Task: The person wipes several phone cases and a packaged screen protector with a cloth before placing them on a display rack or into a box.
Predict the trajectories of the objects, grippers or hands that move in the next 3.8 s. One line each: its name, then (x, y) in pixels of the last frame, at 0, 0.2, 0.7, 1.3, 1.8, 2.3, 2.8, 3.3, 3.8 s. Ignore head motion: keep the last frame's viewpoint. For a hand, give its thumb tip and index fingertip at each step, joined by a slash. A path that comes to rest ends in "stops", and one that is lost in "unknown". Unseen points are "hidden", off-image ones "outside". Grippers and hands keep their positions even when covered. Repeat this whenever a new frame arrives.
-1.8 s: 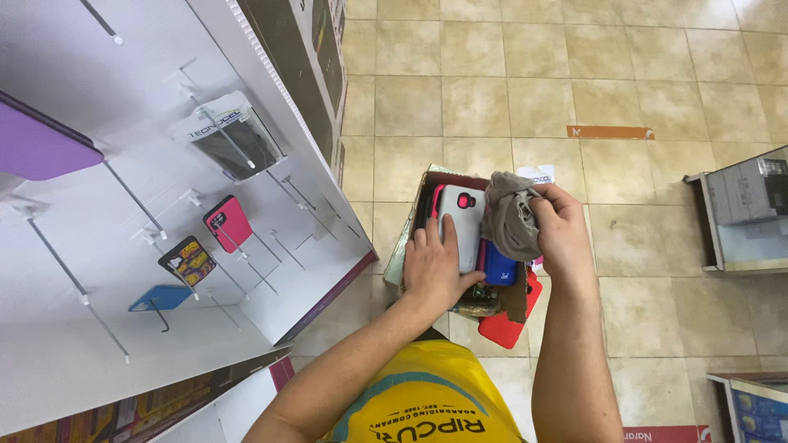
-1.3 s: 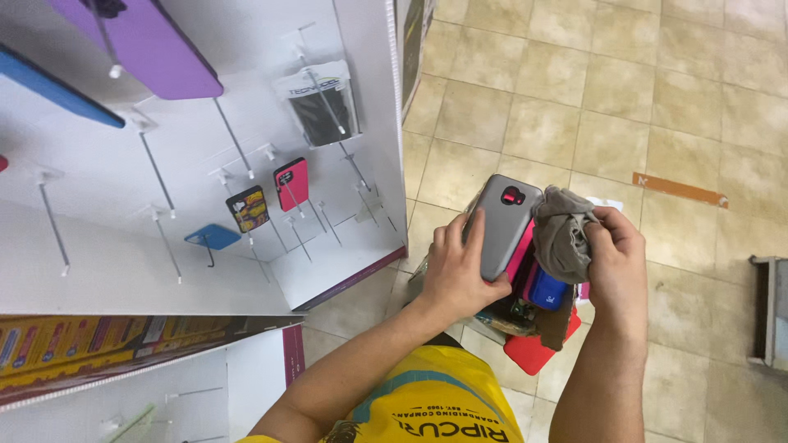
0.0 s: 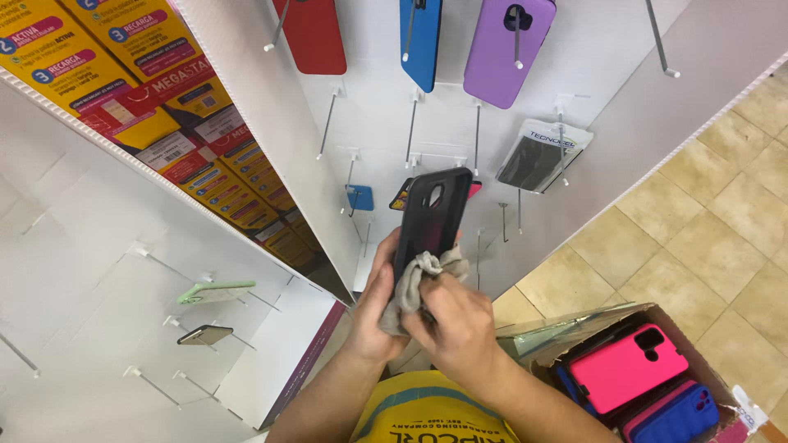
gray cleaning cloth: (419, 283) (448, 254) (419, 280) (436, 269) (458, 241) (466, 246) (452, 253) (450, 262) (441, 273)
gray phone case with black interior: (430, 234) (447, 244) (431, 233) (445, 236) (465, 263) (472, 273) (453, 266) (449, 250) (442, 244)
left hand: (389, 267)/(411, 227) (403, 275)/(430, 233) (387, 263)/(413, 226) (399, 269)/(421, 231) (425, 286)/(441, 242) (429, 285)/(445, 250) (418, 283)/(432, 247) (410, 262)/(427, 232) (400, 257)/(416, 226)
right hand: (405, 287)/(414, 281) (439, 263)/(449, 251) (410, 277)/(417, 275) (423, 273)/(433, 270) (455, 251)/(462, 241) (462, 264)/(469, 255) (450, 267)/(456, 262) (444, 273)/(450, 278) (430, 285)/(440, 284)

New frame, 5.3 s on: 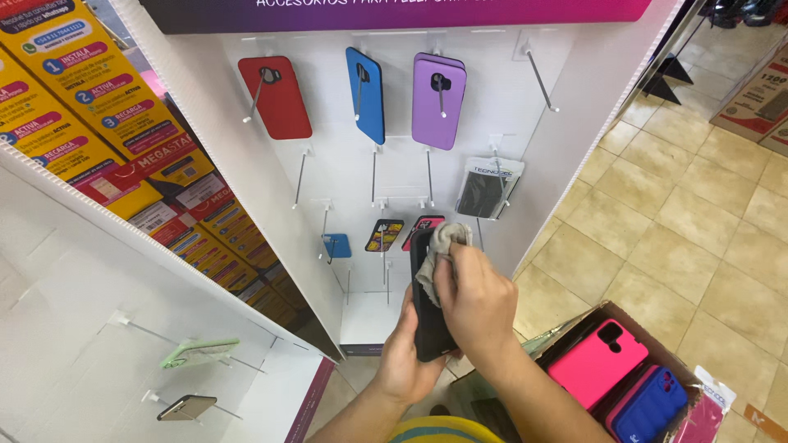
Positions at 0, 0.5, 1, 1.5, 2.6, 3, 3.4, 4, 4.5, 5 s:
gray cleaning cloth: (442, 252) (431, 283) (415, 300) (456, 270) (409, 292) (424, 252) (415, 289) (417, 291) (399, 296) (417, 265)
gray phone case with black interior: (437, 293) (431, 285) (420, 273) (433, 292) (419, 276) (435, 295) (412, 279) (421, 277) (401, 274) (421, 292)
left hand: (408, 307)/(421, 276) (396, 303)/(412, 268) (389, 296)/(407, 263) (439, 310)/(411, 250) (383, 279)/(398, 261) (400, 292)/(415, 274) (380, 279)/(393, 260) (389, 281)/(404, 261) (370, 281)/(382, 263) (392, 296)/(403, 273)
right hand: (440, 264)/(444, 261) (429, 294)/(432, 294) (408, 310)/(412, 314) (460, 263)/(455, 268) (398, 310)/(402, 304) (424, 266)/(428, 261) (416, 296)/(421, 296) (415, 304)/(420, 300) (396, 309)/(400, 307) (411, 284)/(415, 278)

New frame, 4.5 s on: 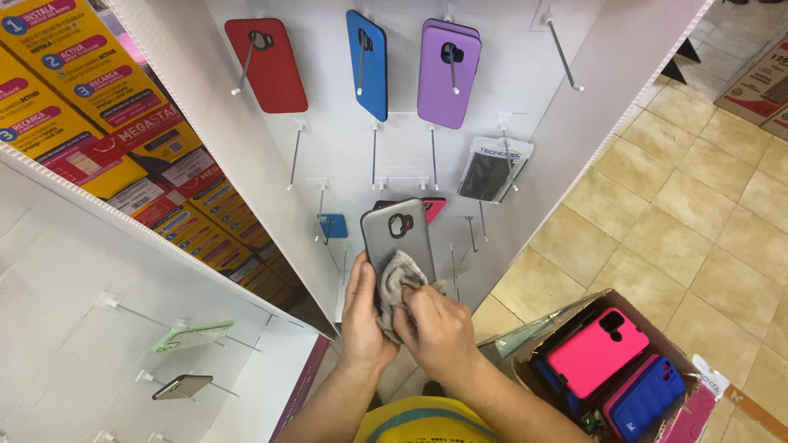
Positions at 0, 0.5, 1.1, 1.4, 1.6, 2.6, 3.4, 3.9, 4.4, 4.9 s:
gray cleaning cloth: (400, 287) (419, 254) (421, 255) (409, 280) (441, 242) (427, 262) (425, 289) (452, 251) (514, 263) (577, 204)
gray phone case with black interior: (401, 262) (422, 281) (419, 281) (399, 259) (425, 279) (430, 285) (425, 265) (444, 280) (473, 204) (572, 129)
left hand: (369, 269)/(381, 249) (392, 286)/(404, 262) (389, 290)/(405, 267) (368, 273)/(385, 247) (388, 283)/(409, 256) (397, 285)/(412, 262) (390, 268)/(407, 251) (409, 279)/(429, 259) (426, 206)/(450, 183) (527, 129)/(536, 111)
right hand: (397, 300)/(401, 298) (412, 274)/(417, 268) (419, 273)/(421, 270) (410, 288)/(416, 286) (438, 258)/(444, 254) (418, 284)/(423, 278) (416, 301)/(419, 293) (447, 269)/(450, 262) (522, 251)/(525, 218) (588, 184)/(595, 138)

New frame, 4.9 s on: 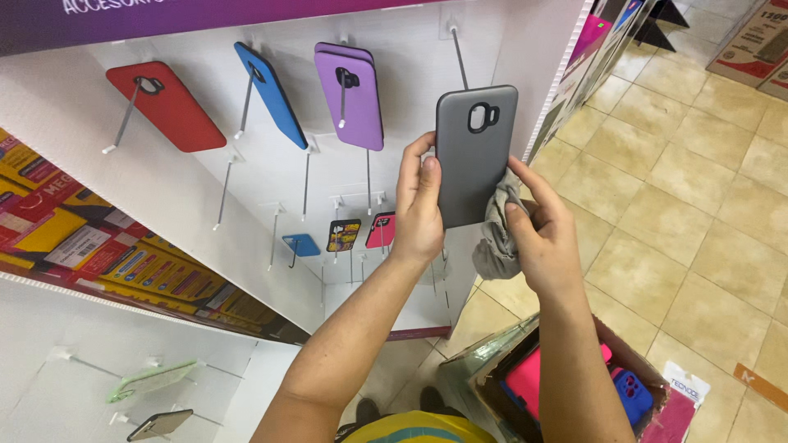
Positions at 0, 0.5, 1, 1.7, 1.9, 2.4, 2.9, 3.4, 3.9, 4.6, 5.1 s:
gray cleaning cloth: (499, 231) (476, 188) (448, 149) (452, 249) (493, 305) (568, 442) outside outside outside (357, 362) (299, 362)
gray phone case with black interior: (474, 156) (459, 123) (454, 73) (447, 80) stops
blue quilted phone case: (630, 396) (630, 396) (630, 396) (630, 396) (630, 396) (630, 396) (630, 396) (609, 406) (605, 423) (358, 359) (315, 365)
left hand: (430, 159)/(440, 137) (421, 132)/(430, 112) (422, 88)/(427, 67) (419, 229)/(425, 211) (451, 275)/(462, 265) (533, 393)/(552, 336) (597, 426)/(589, 389) (590, 421)/(585, 399) (585, 436)/(592, 417) (324, 372)/(353, 316) (268, 369)/(307, 313)
right hand: (508, 209)/(510, 158) (481, 178)/(485, 131) (460, 134)/(483, 88) (467, 247)/(458, 226) (527, 309)/(512, 291) outside/(589, 431) outside outside outside (347, 355)/(366, 335) (283, 356)/(283, 347)

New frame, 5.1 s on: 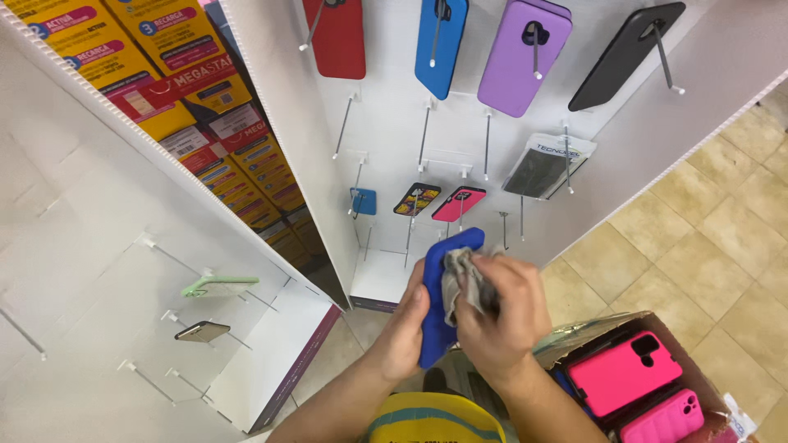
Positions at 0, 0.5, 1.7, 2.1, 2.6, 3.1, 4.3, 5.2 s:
gray cleaning cloth: (467, 283) (462, 270) (478, 261) (441, 299) (443, 284) (465, 264) (443, 305) (449, 298)
blue quilted phone case: (447, 297) (449, 273) (460, 281) (436, 260) (435, 291) (447, 296) (425, 286) (435, 302)
left hand: (413, 286)/(446, 248) (417, 257)/(439, 224) (427, 258)/(459, 239) (407, 248)/(442, 225) (403, 267)/(442, 264) (416, 276)/(443, 248) (391, 270)/(429, 252) (407, 289)/(433, 259)
right hand: (446, 275)/(455, 265) (446, 263)/(453, 250) (464, 256)/(477, 243) (420, 298)/(432, 283) (419, 282)/(428, 268) (452, 261)/(464, 251) (414, 308)/(429, 295) (429, 291)/(448, 286)

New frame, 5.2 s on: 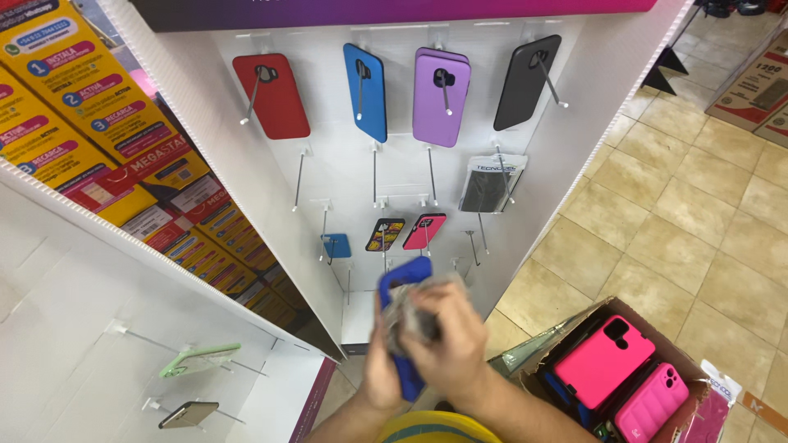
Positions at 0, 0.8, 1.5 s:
gray cleaning cloth: (415, 317) (402, 335) (403, 332)
blue quilted phone case: (406, 325) (390, 302) (383, 297)
left hand: (379, 318)/(399, 285) (364, 291)/(385, 257) (357, 284)/(383, 254)
right hand: (397, 315)/(412, 306) (378, 336)/(391, 328) (384, 339)/(392, 327)

